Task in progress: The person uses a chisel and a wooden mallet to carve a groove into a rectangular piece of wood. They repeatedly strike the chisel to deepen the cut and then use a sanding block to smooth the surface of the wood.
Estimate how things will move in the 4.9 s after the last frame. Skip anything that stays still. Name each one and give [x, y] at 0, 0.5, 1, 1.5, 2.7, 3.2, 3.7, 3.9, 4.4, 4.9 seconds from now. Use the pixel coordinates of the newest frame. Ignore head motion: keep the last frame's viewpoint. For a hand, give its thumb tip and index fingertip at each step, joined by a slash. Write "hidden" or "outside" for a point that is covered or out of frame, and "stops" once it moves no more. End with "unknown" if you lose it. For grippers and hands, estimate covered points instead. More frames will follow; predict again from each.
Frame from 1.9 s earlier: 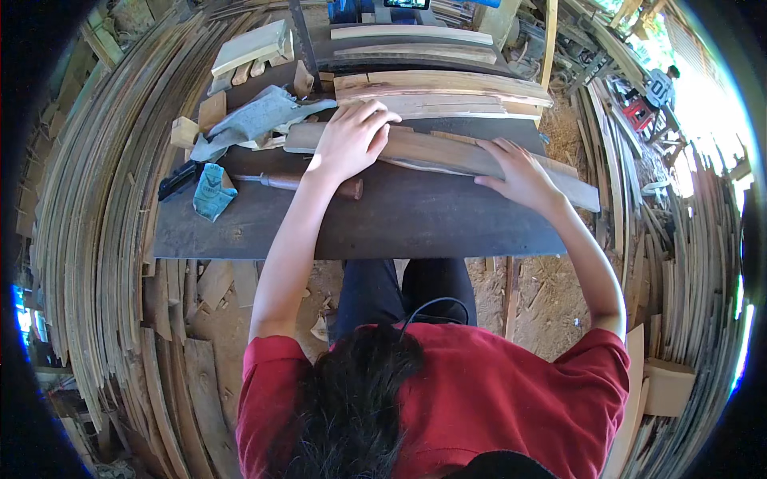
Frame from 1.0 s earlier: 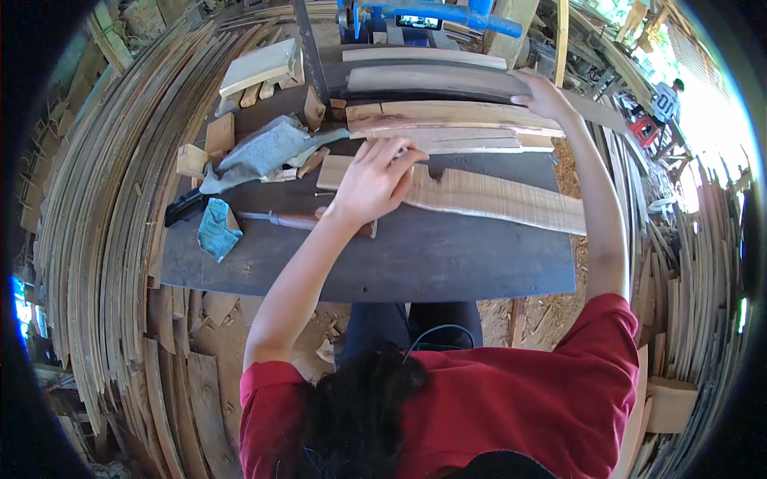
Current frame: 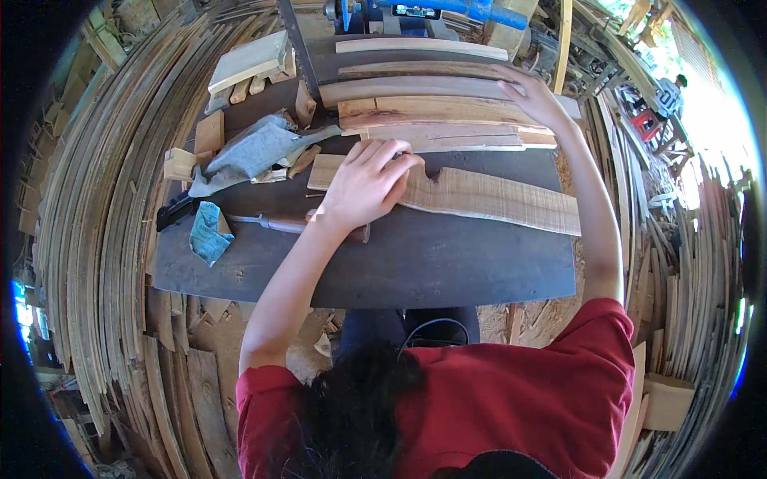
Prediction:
long thin greyish wooden slat: [453, 86] [467, 94] stops
long notched wooden plank: [461, 193] [461, 193] [471, 189] [478, 83] [456, 82] stops
short pale wooden slat: [446, 137] [446, 137] [446, 137] [446, 137] [453, 131] [425, 48] [395, 53] [401, 60] [404, 64] hidden
left hand: [399, 175]/[416, 163] [403, 171]/[409, 157] [419, 212]/[424, 153] [429, 100]/[429, 58] [429, 135]/[427, 119] [406, 52]/[411, 42] [374, 47]/[383, 45] [378, 51]/[393, 54] [395, 49]/[402, 41] [393, 53]/[399, 52]
right hand: [495, 84]/[494, 64] [501, 219]/[510, 169] [508, 220]/[519, 171] [516, 112]/[521, 69] [535, 158]/[536, 138] [531, 172]/[532, 147] [519, 214]/[515, 195] [525, 214]/[520, 198] [541, 214]/[538, 203] [542, 214]/[537, 206]

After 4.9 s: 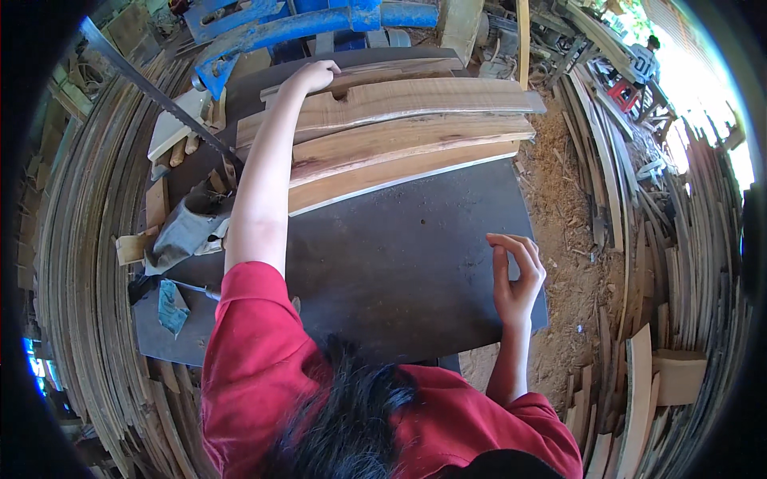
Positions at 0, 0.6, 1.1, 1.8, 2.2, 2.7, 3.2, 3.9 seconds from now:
wooden plank with a dark knot and line: [398, 138] [398, 138] [401, 160] [403, 293] [377, 316] [363, 299] [363, 295] [355, 302]
small metal nail: [246, 265] [246, 265] [246, 265] [246, 265] [246, 265] [246, 265] [251, 245] [200, 341]
left hand: [328, 74]/[335, 71] [373, 159]/[355, 122] [389, 191]/[349, 142] [387, 330]/[357, 285] [330, 346]/[305, 308] [231, 273]/[224, 264] [248, 251]/[241, 244] [199, 345]/[193, 337]
right hand: [499, 246]/[492, 237] [498, 237]/[491, 229] [500, 227]/[494, 218] [496, 268]/[495, 252] [433, 324]/[440, 293] [416, 318]/[425, 286] [416, 318]/[425, 284] [344, 320]/[339, 293]

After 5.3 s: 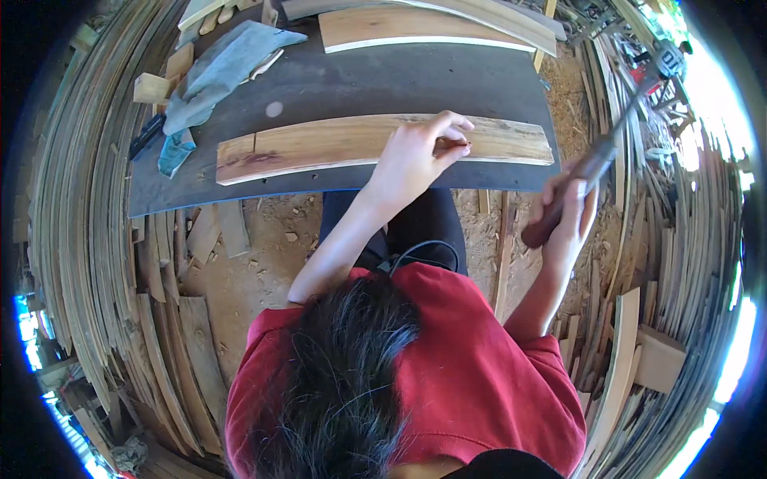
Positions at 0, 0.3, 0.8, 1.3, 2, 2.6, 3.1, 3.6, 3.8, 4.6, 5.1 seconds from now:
long chisel with a wooden handle: [599, 156] [554, 197] [498, 216] [521, 208] [496, 210] [512, 176] [489, 170] stops
small metal nail: [464, 144] [460, 135] [462, 135] [464, 135] [460, 135] [443, 110] [355, 70] [331, 56] stops
T-shaped pale wooden jig: [152, 90] [152, 90] [152, 90] [152, 90] [152, 90] [152, 90] [152, 90] [148, 86] [155, 87] [190, 28] [226, 17]
left hand: [469, 151]/[468, 129] [465, 141]/[456, 120] [463, 142]/[439, 118] [461, 141]/[437, 118] [460, 139]/[435, 118] [452, 116]/[422, 111] [356, 82]/[346, 63] [161, 73]/[124, 84] [168, 82]/[151, 94] [178, 24]/[176, 30] [183, 21]/[166, 33]
right hand: [574, 177]/[563, 168] [527, 227]/[536, 219] [497, 250]/[504, 236] [509, 245]/[523, 225] [499, 249]/[510, 226] [505, 207]/[511, 194] [486, 200]/[501, 174] [487, 201]/[501, 178] [486, 199]/[502, 174] [485, 202]/[500, 180] [484, 208]/[498, 186]

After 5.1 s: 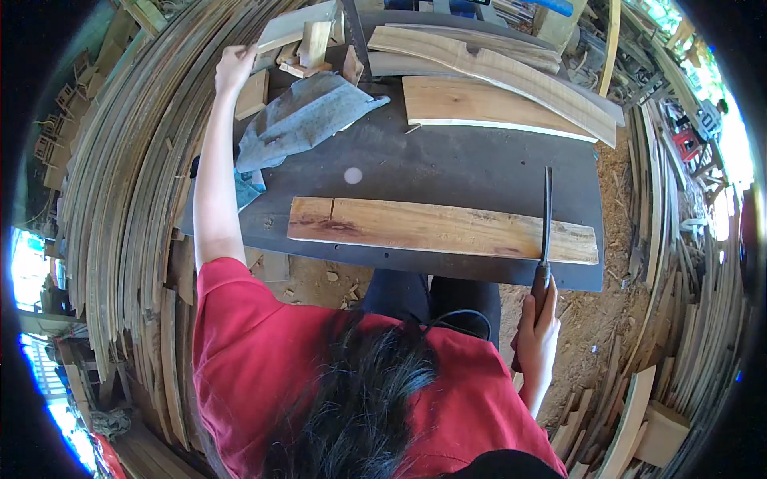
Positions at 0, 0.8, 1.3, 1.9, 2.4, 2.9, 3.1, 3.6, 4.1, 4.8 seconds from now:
long chisel with a wooden handle: [542, 273] [545, 265] [573, 295] [556, 295] [541, 294] [525, 288] [545, 287] [545, 285] [523, 282] [529, 283]
flat rectangular brown wooden block: [252, 95] [348, 118] [502, 207] [501, 226] stops
left hand: [260, 44]/[240, 50] [351, 167]/[312, 112] [490, 220]/[469, 189] [487, 193]/[454, 208] [480, 192]/[459, 201] [475, 193]/[459, 205] [474, 191]/[459, 206] [474, 193]/[454, 206] [471, 192]/[450, 211] [467, 189]/[450, 210]
right hand: [528, 299]/[544, 277] [536, 292]/[555, 269] [556, 321]/[571, 300] [538, 324]/[560, 296] [527, 323]/[550, 290] [521, 320]/[539, 287] [526, 317]/[550, 284] stops

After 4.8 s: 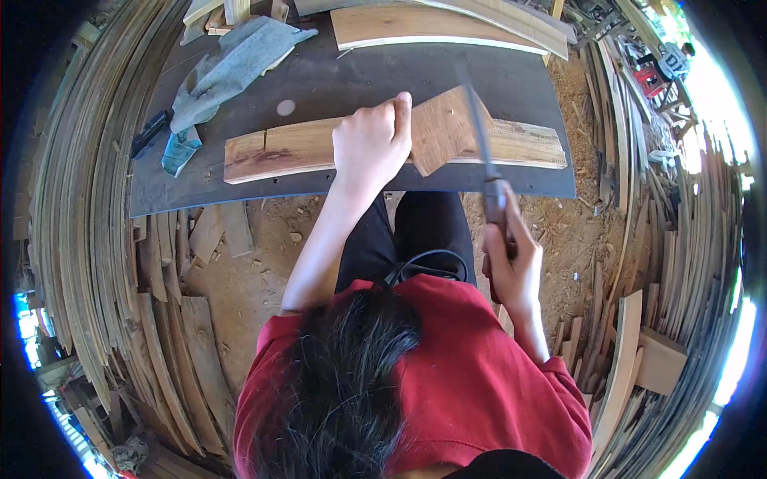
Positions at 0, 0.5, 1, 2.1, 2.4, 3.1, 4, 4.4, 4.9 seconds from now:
long chisel with a wooden handle: [494, 189] [546, 182] [555, 193] [526, 176] [518, 172] [546, 156] [532, 161] [499, 183] [530, 173]
left hand: [407, 96]/[394, 125] [453, 147]/[420, 95] [447, 155]/[437, 91] [442, 155]/[427, 87] [446, 156]/[418, 91] [447, 159]/[420, 98] stops
right hand: [495, 228]/[514, 186] [532, 220]/[552, 181] [541, 230]/[559, 197] [520, 218]/[540, 177] [521, 217]/[530, 177] [534, 201]/[546, 152] [521, 211]/[539, 166] [506, 223]/[512, 177] [516, 220]/[530, 175]

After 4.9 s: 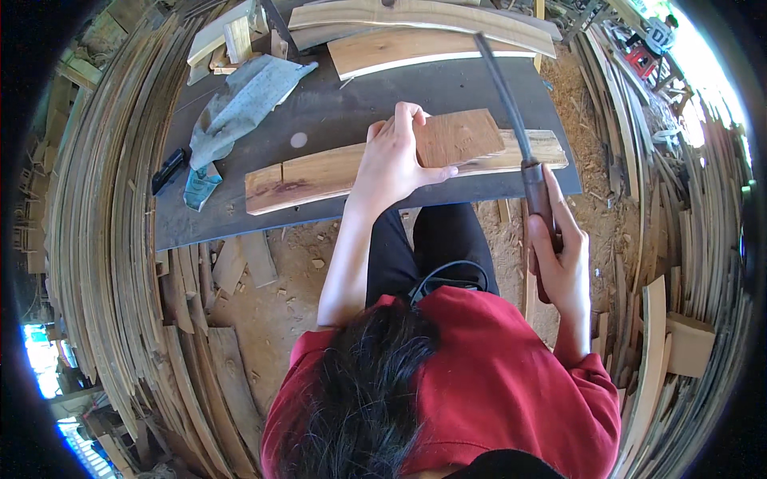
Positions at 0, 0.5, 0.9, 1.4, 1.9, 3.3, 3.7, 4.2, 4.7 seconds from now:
long chisel with a wooden handle: [532, 175] [505, 192] [526, 181] [517, 185] [530, 178] [519, 189] [496, 199] [526, 184] [515, 195]
right hand: [525, 222]/[533, 177] [523, 233]/[527, 186] [531, 223]/[536, 178] [527, 222]/[533, 174] [530, 219]/[537, 175] [515, 234]/[524, 188] [504, 241]/[510, 200] [522, 245]/[533, 191] [523, 234]/[531, 183]

